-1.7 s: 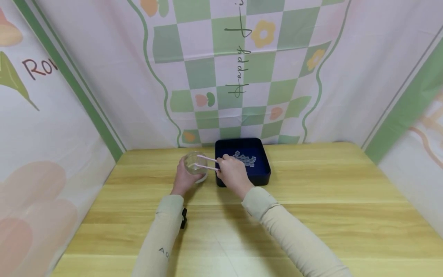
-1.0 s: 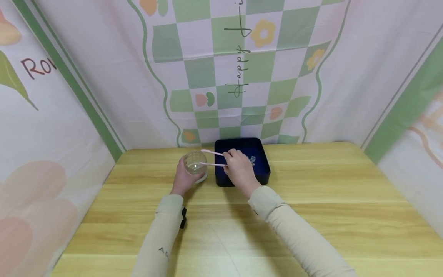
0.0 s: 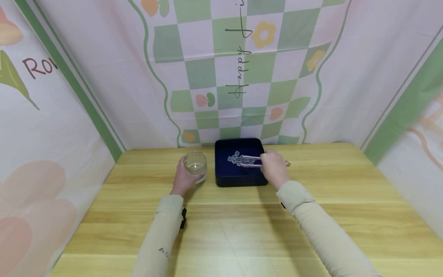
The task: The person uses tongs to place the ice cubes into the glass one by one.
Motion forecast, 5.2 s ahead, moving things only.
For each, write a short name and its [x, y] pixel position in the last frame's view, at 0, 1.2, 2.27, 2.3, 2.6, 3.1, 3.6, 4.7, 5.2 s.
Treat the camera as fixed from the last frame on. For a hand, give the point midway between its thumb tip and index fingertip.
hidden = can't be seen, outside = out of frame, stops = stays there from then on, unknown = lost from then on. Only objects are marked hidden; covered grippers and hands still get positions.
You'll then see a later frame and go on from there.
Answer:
pink tongs: [257, 162] [259, 166] [260, 165] [260, 165] [259, 163] [258, 159] [239, 155] [211, 160] [212, 160]
clear ice cube: hidden [249, 166] [248, 164] [248, 164] [247, 162] [242, 155] [222, 152] [195, 158] hidden
right hand: [273, 165] [276, 166] [275, 169] [276, 168] [276, 167] [274, 164] [253, 156] [226, 161] [227, 160]

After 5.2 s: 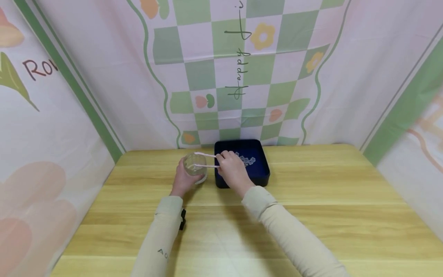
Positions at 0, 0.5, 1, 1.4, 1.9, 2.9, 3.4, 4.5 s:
pink tongs: [211, 161] [227, 158] [252, 157] [258, 162] [257, 165] [257, 167] [259, 164] [235, 157]
clear ice cube: hidden hidden hidden hidden [244, 166] [244, 166] [245, 161] [217, 153]
right hand: [227, 161] [242, 160] [266, 159] [275, 165] [274, 168] [273, 171] [275, 169] [249, 158]

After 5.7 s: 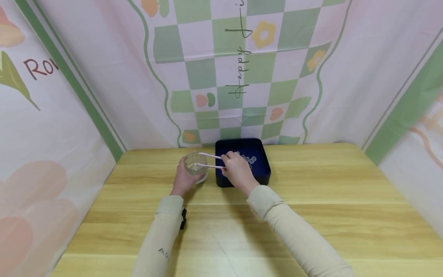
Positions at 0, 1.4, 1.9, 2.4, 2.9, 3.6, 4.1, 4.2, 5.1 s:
pink tongs: [217, 162] [254, 158] [253, 162] [252, 164] [253, 165] [256, 163] [251, 157] [249, 156] [220, 158]
clear ice cube: hidden hidden [239, 164] [239, 164] [239, 164] [241, 162] [235, 153] [233, 151] [203, 156]
right hand: [231, 163] [269, 160] [269, 165] [268, 166] [270, 168] [273, 168] [266, 158] [264, 157] [235, 159]

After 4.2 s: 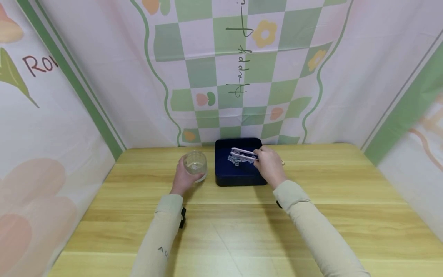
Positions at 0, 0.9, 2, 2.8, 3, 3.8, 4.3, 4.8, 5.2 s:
pink tongs: [249, 155] [220, 157] [224, 154] [248, 161] [249, 162] [248, 164] [248, 165] [248, 161] [245, 154]
clear ice cube: [233, 151] [203, 155] hidden hidden hidden hidden hidden hidden hidden
clear ice cube: hidden hidden hidden hidden [236, 162] [236, 163] [235, 163] [234, 158] [230, 149]
right hand: [264, 156] [235, 158] [240, 155] [264, 164] [264, 165] [264, 168] [264, 169] [262, 164] [259, 158]

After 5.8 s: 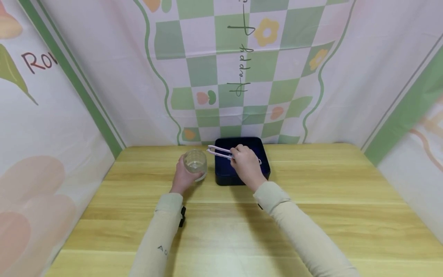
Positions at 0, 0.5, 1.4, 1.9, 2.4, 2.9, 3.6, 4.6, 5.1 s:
pink tongs: [226, 153] [211, 158] [222, 156] [243, 154] [257, 159] [257, 160] [258, 161] [252, 151] [238, 151]
clear ice cube: [209, 148] [195, 156] hidden hidden hidden hidden hidden hidden hidden
clear ice cube: hidden hidden hidden hidden [248, 159] [248, 159] [249, 159] [237, 146] [221, 145]
right hand: [240, 155] [227, 160] [236, 157] [257, 155] [272, 163] [274, 164] [273, 165] [267, 154] [252, 153]

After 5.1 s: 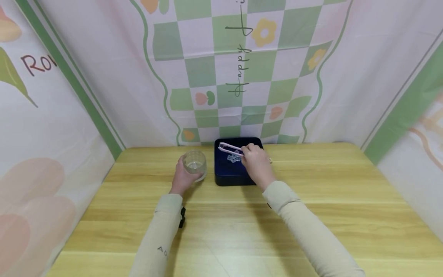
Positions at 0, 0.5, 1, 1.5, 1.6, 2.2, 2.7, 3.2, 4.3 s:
pink tongs: [237, 151] [216, 157] [214, 160] [226, 154] [231, 153] [253, 155] [257, 158] stops
clear ice cube: [220, 145] [198, 153] hidden hidden hidden hidden hidden hidden hidden
right hand: [251, 153] [231, 158] [229, 160] [240, 155] [245, 154] [268, 159] [274, 161] [274, 159] [271, 162]

